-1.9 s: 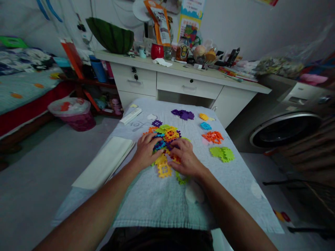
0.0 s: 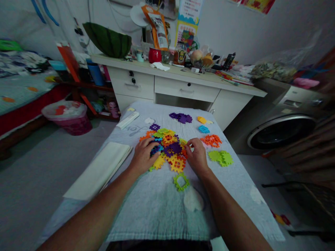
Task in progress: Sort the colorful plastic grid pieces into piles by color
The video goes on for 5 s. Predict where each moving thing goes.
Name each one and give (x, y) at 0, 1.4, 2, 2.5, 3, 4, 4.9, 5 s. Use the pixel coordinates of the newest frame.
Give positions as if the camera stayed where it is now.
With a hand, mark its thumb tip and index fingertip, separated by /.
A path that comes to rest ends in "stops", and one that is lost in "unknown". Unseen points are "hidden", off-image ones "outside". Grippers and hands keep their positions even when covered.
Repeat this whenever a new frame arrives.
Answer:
yellow grid piece with opening: (191, 148) (205, 120) (203, 120) hidden hidden hidden hidden hidden
lime green frame piece: (183, 143) (183, 143) (183, 143) (183, 141) (184, 142) (226, 158) stops
right hand: (188, 146)/(187, 147) (207, 121)/(209, 121) (205, 121)/(205, 120) (183, 144)/(181, 141) (186, 142)/(185, 136) (230, 157)/(227, 154) (180, 155)/(175, 153) (179, 155)/(175, 153)

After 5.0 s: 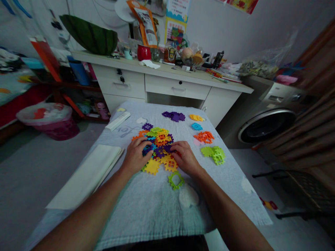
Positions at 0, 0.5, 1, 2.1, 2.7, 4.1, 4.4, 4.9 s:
solid purple grid piece: (169, 148) (178, 133) hidden (172, 117) hidden hidden hidden hidden
yellow arch grid piece: hidden (170, 148) (170, 148) (169, 149) (187, 144) (199, 118) (197, 117) (196, 116)
right hand: (173, 153)/(169, 152) (181, 132)/(181, 130) unknown

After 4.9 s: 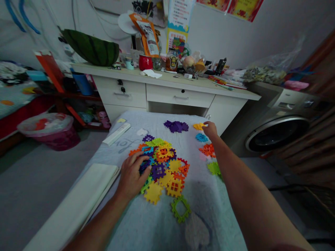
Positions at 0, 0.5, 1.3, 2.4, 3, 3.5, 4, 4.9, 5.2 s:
yellow grid piece: (175, 166) (175, 166) (175, 162) (203, 127) hidden hidden hidden hidden hidden
yellow frame piece: (164, 152) (164, 152) (164, 152) (164, 152) (164, 152) (164, 152) (164, 152) (173, 150) (179, 142)
right hand: (204, 127)/(204, 124) (180, 163)/(178, 160) (181, 166)/(179, 163) (200, 132)/(204, 126) unknown

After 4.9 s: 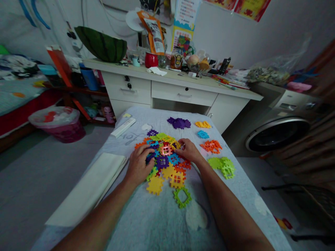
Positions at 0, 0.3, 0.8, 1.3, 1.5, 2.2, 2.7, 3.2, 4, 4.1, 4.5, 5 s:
yellow frame piece: (175, 145) (182, 138) (201, 122) (201, 123) (201, 123) hidden hidden hidden hidden hidden hidden hidden
orange grid piece: (186, 165) (186, 165) (186, 165) (186, 165) (186, 165) (186, 163) (193, 161) (206, 146) (208, 148) (208, 148) (208, 148) hidden
red frame piece: (182, 161) (182, 161) (182, 161) (182, 161) (182, 161) (182, 161) (182, 161) (182, 161) (184, 161) (184, 161) (185, 161) (203, 148)
right hand: (175, 151)/(178, 143) (181, 143)/(183, 136) (201, 125)/(203, 123) unknown

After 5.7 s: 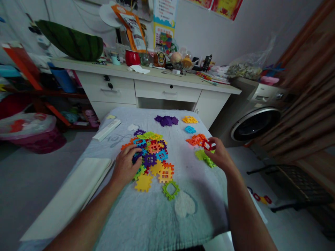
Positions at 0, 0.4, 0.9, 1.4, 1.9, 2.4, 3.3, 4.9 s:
red frame piece: (209, 146) (212, 175) (215, 179) stops
yellow window grid piece: (165, 174) (165, 174) (165, 174) (165, 174) (165, 174) (165, 174) (165, 174) (188, 119)
right hand: (205, 150)/(207, 141) (209, 181)/(211, 169) (212, 181)/(212, 174) (212, 166)/(214, 165) (210, 166)/(210, 161) (207, 165)/(205, 161) (170, 180)/(167, 170) (190, 122)/(193, 121)

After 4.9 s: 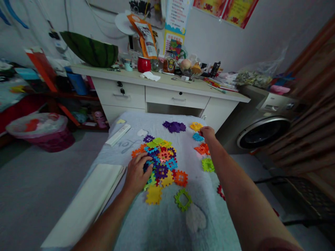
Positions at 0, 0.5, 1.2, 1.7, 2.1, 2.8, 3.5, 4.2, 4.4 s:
orange window grid piece: (164, 156) (164, 156) (164, 156) (164, 155) (164, 154) (199, 143) (211, 147) stops
right hand: (199, 130)/(202, 129) (200, 122)/(200, 123) (191, 134)/(193, 132) (167, 160)/(165, 150) (165, 160)/(164, 149) (202, 141)/(201, 139) (219, 147)/(219, 143) (175, 157)/(174, 149) (175, 157)/(175, 149)

